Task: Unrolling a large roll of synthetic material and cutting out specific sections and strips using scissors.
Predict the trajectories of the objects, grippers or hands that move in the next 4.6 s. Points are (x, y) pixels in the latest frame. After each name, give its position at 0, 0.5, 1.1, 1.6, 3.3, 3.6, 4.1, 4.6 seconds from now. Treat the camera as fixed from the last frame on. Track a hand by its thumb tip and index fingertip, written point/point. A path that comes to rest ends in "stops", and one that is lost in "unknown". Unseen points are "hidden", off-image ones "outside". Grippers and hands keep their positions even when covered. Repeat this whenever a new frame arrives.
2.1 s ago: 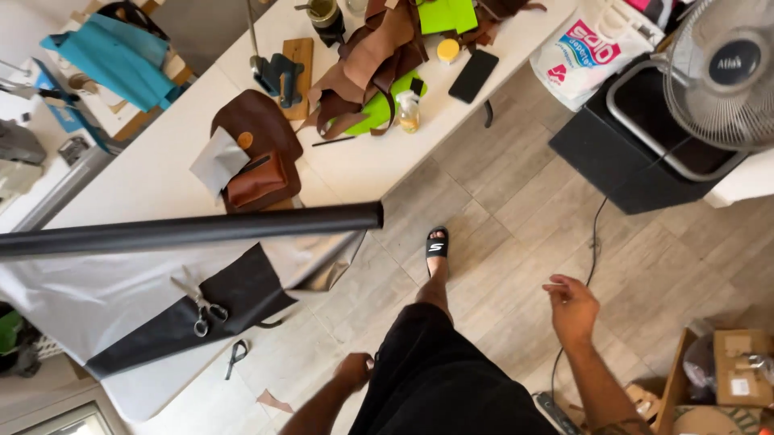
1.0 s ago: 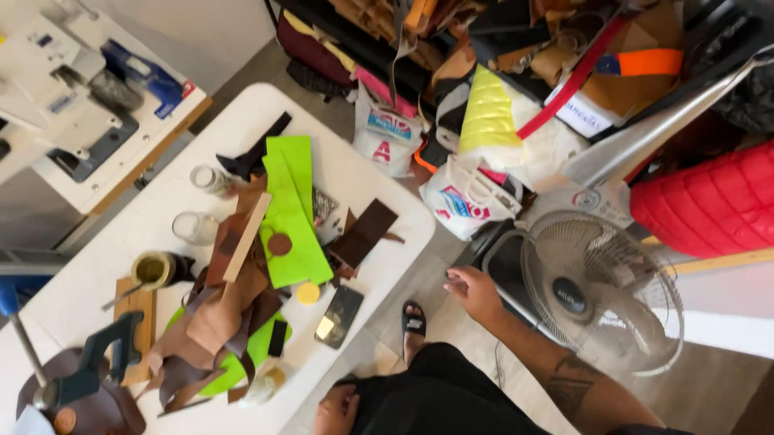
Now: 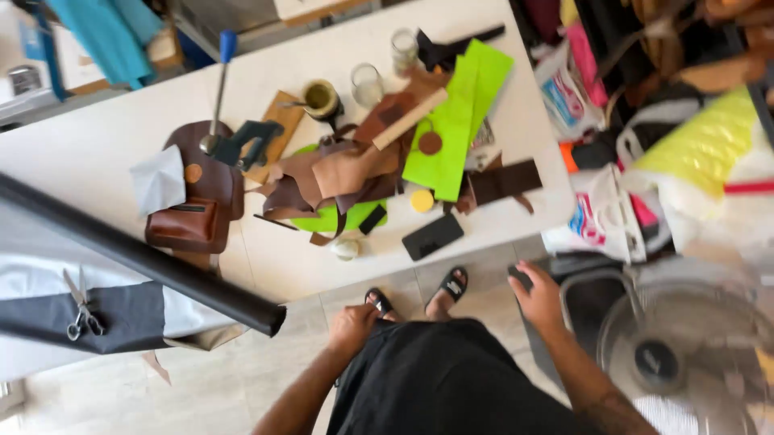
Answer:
metal scissors: (81, 311) (81, 311) (81, 311) (81, 311) hidden (259, 287) (512, 286) (654, 317)
left hand: (378, 314)/(372, 319) (333, 329)/(334, 330) (340, 319)/(338, 324) (337, 319)/(327, 313) (143, 253)/(158, 242) (262, 292)/(274, 277) (512, 297)/(521, 285) (668, 168)/(679, 158)
right hand: (511, 281)/(517, 270) (456, 283)/(460, 270) (452, 287)/(451, 277) (495, 243)/(493, 235) (331, 325)/(340, 319) (335, 310)/(326, 305) (504, 339)/(494, 291) (599, 328)/(608, 309)

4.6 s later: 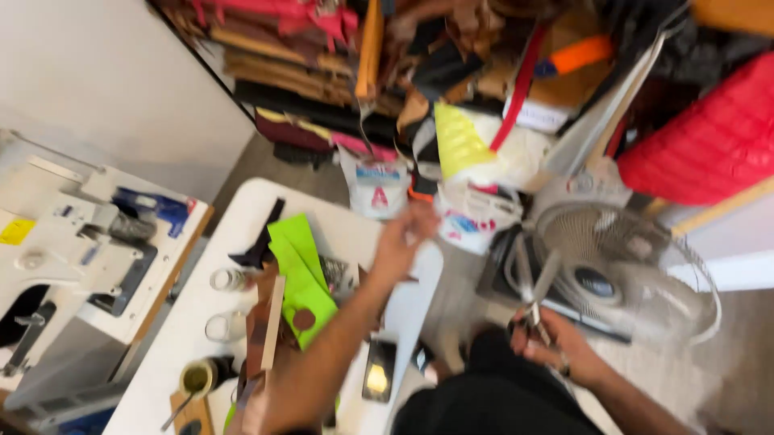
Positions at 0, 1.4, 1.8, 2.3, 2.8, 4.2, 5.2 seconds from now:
metal scissors: (533, 304) (502, 102) (507, 77) outside outside outside outside
black zipper strip: hidden (394, 4) (383, 50) (382, 78) (389, 80) (387, 104) (398, 14)
left hand: (432, 221)/(432, 207) (356, 93)/(355, 123) (348, 146)/(342, 151) (337, 191)/(331, 202) (342, 207)/(336, 215) (351, 205)/(346, 213) (408, 24)/(399, 9)
right hand: (519, 346)/(514, 319) (487, 162)/(489, 143) (516, 133)/(504, 121) (540, 22)/(525, 15) (529, 38)/(511, 27) (493, 44)/(469, 26) (489, 39)/(483, 33)

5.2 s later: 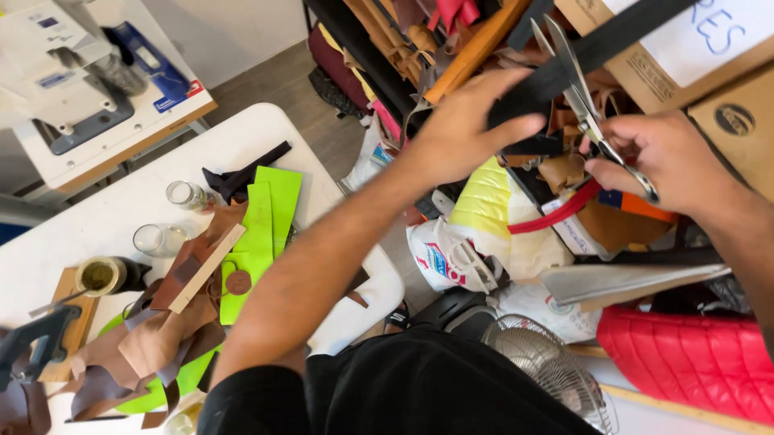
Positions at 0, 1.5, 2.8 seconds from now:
metal scissors: (587, 115) (301, 395) hidden
black zipper strip: (526, 97) outside outside
left hand: (530, 121)/(529, 86) outside outside
right hand: (589, 169)/(587, 157) (334, 402)/(310, 384) outside

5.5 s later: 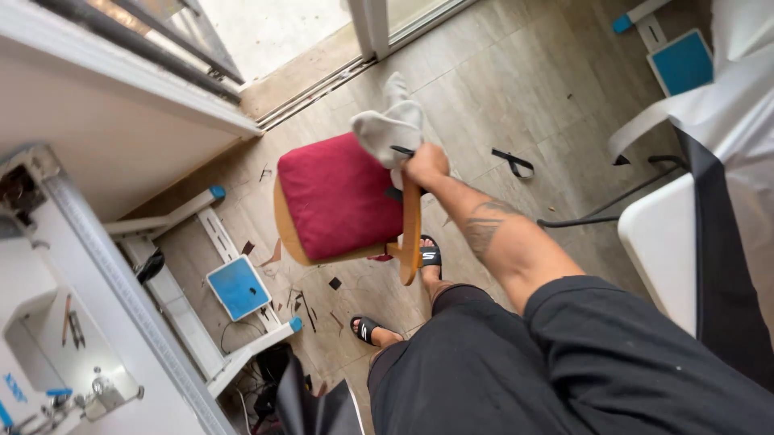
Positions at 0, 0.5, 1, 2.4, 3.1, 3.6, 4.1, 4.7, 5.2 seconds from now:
black zipper strip: (404, 152) (640, 147) (596, 154) outside outside outside hidden hidden hidden
wooden chair with red cushion: (345, 199) (530, 110) (611, 99) (647, 76) stops
white cloth: (389, 130) (659, 123) (663, 161) (635, 153) (635, 153) (635, 153) (635, 153) (635, 153) hidden
rectangular black fabric piece: hidden hidden (327, 149) outside outside outside outside outside hidden
right hand: (409, 161)/(421, 159) (615, 150)/(626, 159) (660, 133)/(639, 146) outside outside outside (597, 30)/(604, 36) (412, 178)/(409, 187) (386, 249)/(379, 248)

